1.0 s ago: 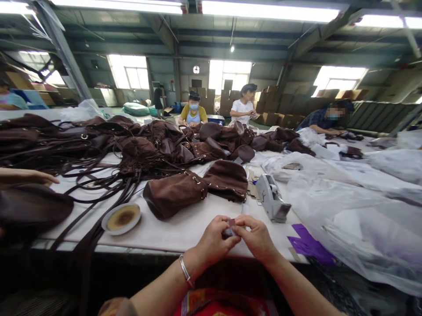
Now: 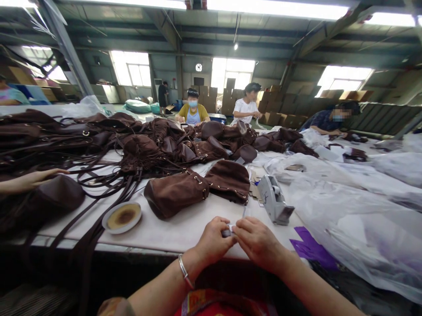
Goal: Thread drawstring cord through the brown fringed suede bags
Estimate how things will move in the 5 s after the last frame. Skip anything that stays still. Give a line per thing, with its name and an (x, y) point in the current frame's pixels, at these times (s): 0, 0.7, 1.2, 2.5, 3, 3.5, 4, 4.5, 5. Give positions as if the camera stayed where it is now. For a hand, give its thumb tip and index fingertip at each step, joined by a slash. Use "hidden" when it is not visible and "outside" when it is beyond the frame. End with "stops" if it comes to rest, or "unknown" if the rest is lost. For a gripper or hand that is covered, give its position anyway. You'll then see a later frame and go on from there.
plastic-wrapped bag strap: (229, 230) (228, 236) (230, 233) (239, 231) (241, 230) stops
left hand: (239, 238)/(233, 241) (237, 243)/(234, 246) (236, 242)/(233, 245) (239, 236)/(237, 238) (242, 235)/(240, 238) (243, 236)/(244, 233) (240, 239)/(245, 236) (239, 237)/(243, 233) (242, 230)/(244, 237)
right hand: (236, 235)/(234, 238) (236, 236)/(235, 239) (237, 240)/(235, 245) (287, 199)/(287, 203) (290, 215)/(291, 220) (250, 231)/(250, 242) (244, 230)/(250, 244) (244, 236)/(246, 243) (244, 233)/(247, 244)

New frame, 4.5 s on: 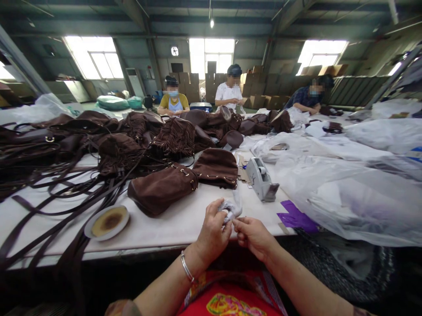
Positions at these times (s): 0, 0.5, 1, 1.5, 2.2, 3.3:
plastic-wrapped bag strap: (231, 211) (229, 213) (235, 213) (236, 215) (237, 218) (180, 231)
left hand: (228, 222)/(231, 217) (229, 215)/(232, 221) (236, 220)/(236, 222) (204, 207)/(203, 195) (216, 174)/(219, 173) (212, 170)/(211, 165)

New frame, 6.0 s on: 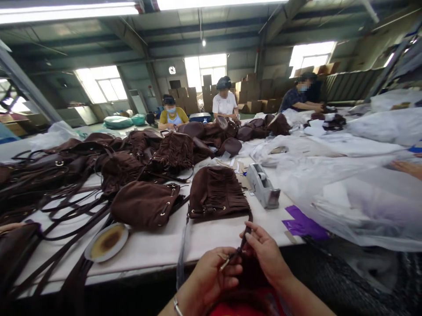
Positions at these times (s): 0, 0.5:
left hand: (234, 259)/(238, 254) (220, 248)/(218, 245)
right hand: (245, 233)/(245, 224) (250, 244)/(241, 231)

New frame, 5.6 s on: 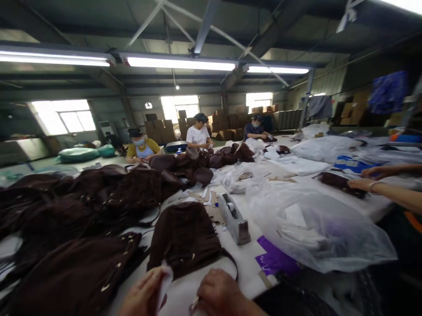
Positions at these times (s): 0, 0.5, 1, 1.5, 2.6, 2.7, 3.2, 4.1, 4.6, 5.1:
clear plastic sleeve: (164, 284) outside outside outside outside outside (196, 314) (204, 309) (211, 300) (216, 291)
left hand: (162, 277)/(164, 272) (152, 313)/outside outside outside outside/(204, 309) (199, 314)/(203, 306) (202, 298)/(207, 303) (207, 308)/(214, 303) (211, 305)/(215, 298) (211, 305)/(211, 294)
right hand: (197, 301)/(203, 298) (196, 303)/(194, 306) (191, 299)/(186, 301) (194, 308)/(200, 312) (215, 297)/(220, 302) (214, 299)/(219, 303) (218, 292)/(220, 297) (216, 293)/(217, 299) (224, 294)/(225, 299) (229, 288)/(228, 289)

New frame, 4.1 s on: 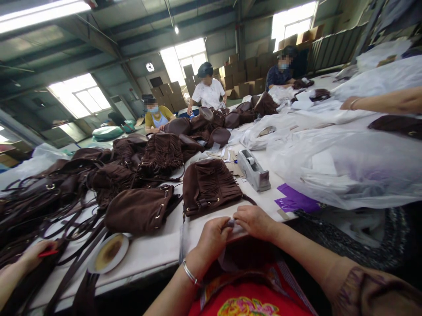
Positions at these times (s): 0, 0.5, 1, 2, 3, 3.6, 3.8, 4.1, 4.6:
clear plastic sleeve: (228, 230) (234, 225) (237, 220) (241, 216) (232, 213) (238, 217) (238, 216) (236, 215) (233, 221)
left hand: (231, 229)/(236, 227) (233, 228)/(236, 224) (233, 228)/(233, 222) (243, 215)/(241, 214) (217, 236)/(219, 232) (230, 243)/(230, 233) (228, 243)/(232, 240) (223, 240)/(228, 239) (225, 245)/(219, 228)
right hand: (238, 222)/(238, 225) (244, 222)/(245, 225) (248, 219)/(247, 219) (246, 213)/(240, 211) (248, 194)/(248, 197) (246, 195)/(246, 198) (245, 191)/(246, 194) (243, 190)/(247, 195) (242, 193)/(244, 196)

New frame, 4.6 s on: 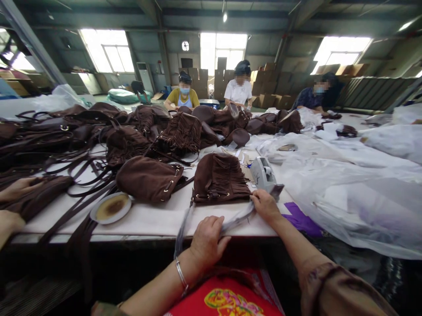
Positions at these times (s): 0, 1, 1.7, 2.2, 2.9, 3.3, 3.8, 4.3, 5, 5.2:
clear plastic sleeve: (238, 219) (231, 226) (224, 223) (235, 224) (234, 222) (232, 219) (231, 214) (234, 215) (237, 218) (238, 217)
left hand: (226, 238)/(225, 220) (218, 229)/(221, 231) (222, 218)/(215, 224) (223, 220)/(223, 223) (229, 221)/(229, 223) (228, 218)/(226, 224) (229, 216)/(228, 223) (231, 208)/(227, 214) (235, 219)/(232, 222) (234, 220)/(233, 223)
right hand: (252, 196)/(253, 200) (240, 222)/(235, 213) (225, 226)/(228, 231) (244, 224)/(241, 220) (236, 216)/(238, 220) (237, 214)/(238, 217) (235, 211)/(236, 218) (234, 216)/(234, 222) (243, 220)/(241, 220) (243, 219)/(238, 214)

